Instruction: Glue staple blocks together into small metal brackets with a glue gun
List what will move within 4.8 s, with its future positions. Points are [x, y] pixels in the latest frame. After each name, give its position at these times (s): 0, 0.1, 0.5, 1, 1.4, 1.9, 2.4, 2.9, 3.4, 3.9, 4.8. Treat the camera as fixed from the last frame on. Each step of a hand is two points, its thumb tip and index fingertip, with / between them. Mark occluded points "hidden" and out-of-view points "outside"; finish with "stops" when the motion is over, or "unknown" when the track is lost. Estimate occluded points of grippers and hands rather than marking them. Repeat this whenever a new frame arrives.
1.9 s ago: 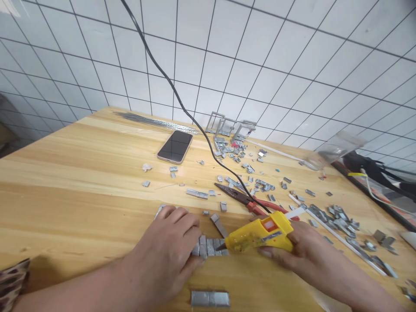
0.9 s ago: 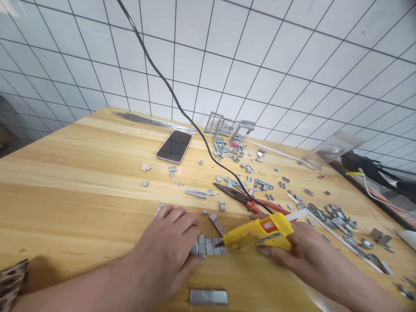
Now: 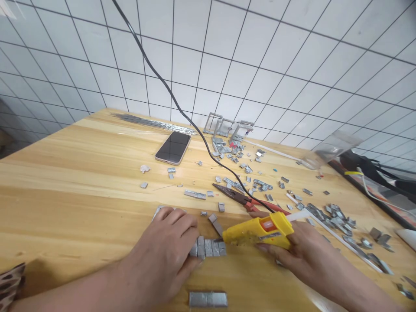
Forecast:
yellow hot glue gun: [258, 231] [258, 231] [255, 234] [254, 232] [253, 232] [254, 237] [249, 235] [248, 234] [254, 237] [250, 238] [255, 239]
right hand: [259, 239]/[260, 244] [258, 241]/[260, 245] [256, 245]/[255, 246] [254, 241]/[256, 244] [256, 240]/[249, 238] [257, 247]/[254, 249] [252, 245]/[248, 245] [249, 239]/[238, 231] [256, 247]/[254, 248] [252, 248]/[245, 244] [255, 249]/[253, 247]

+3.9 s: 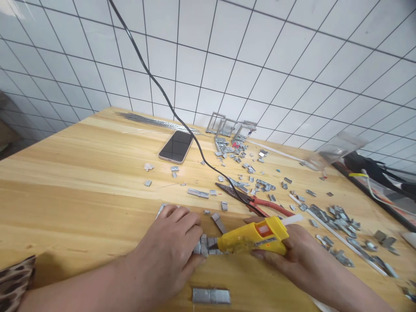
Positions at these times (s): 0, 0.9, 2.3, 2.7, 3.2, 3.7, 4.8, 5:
right hand: [255, 246]/[248, 243] [258, 248]/[256, 246] [259, 245]/[255, 243] [260, 247]/[260, 247] [260, 246]/[259, 247] [259, 249]/[260, 251] [253, 245]/[244, 239] [251, 240]/[243, 234]

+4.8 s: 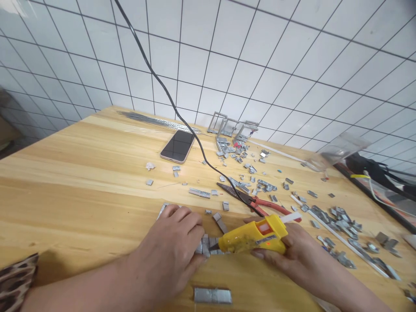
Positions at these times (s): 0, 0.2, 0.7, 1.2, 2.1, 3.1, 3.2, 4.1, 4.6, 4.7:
yellow hot glue gun: [254, 236] [254, 231] [255, 236] [256, 235] [251, 235] [251, 237] [251, 234] [252, 238] [265, 236] [271, 232]
right hand: [255, 245]/[246, 239] [252, 240]/[244, 234] [255, 247]/[250, 245] [257, 247]/[251, 243] [250, 245]/[243, 240] [249, 243]/[236, 231] [249, 241]/[235, 228] [249, 247]/[239, 237] [264, 245]/[261, 245] [270, 244]/[270, 245]

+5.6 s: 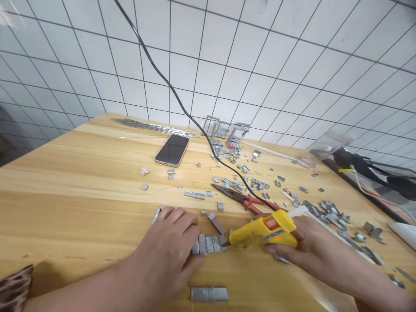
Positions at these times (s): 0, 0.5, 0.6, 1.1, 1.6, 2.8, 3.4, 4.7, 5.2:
right hand: [265, 243]/[264, 243] [264, 240]/[262, 239] [264, 238]/[264, 241] [267, 239]/[268, 242] [264, 237]/[264, 241] [262, 235]/[259, 235] [262, 235]/[262, 237] [260, 234]/[259, 236] [263, 233]/[260, 233]

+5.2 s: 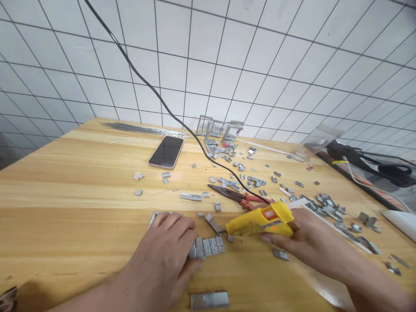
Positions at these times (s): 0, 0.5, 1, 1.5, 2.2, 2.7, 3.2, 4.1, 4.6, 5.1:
yellow hot glue gun: [261, 221] [257, 224] [260, 224] [255, 228] [251, 231] [247, 232] [247, 233] [244, 229] [245, 233] [239, 231]
right hand: [261, 232]/[259, 233] [258, 237]/[258, 239] [263, 237]/[262, 237] [255, 239]/[251, 234] [253, 243]/[249, 238] [250, 244]/[245, 242] [249, 247]/[247, 244] [245, 239]/[242, 238] [248, 245]/[241, 238] [241, 243]/[229, 235]

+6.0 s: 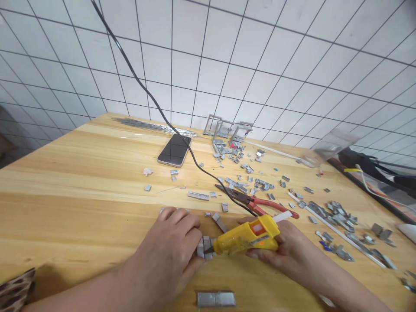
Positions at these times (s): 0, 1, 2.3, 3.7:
yellow hot glue gun: [248, 237] [260, 232] [268, 229] [266, 228]
left hand: [199, 251]/[200, 251] [200, 251]/[202, 248] [204, 250]/[207, 247] [181, 201]/[189, 205]
right hand: [249, 246]/[238, 240] [262, 246]/[257, 240] [270, 244]/[266, 244] [266, 241]/[260, 238]

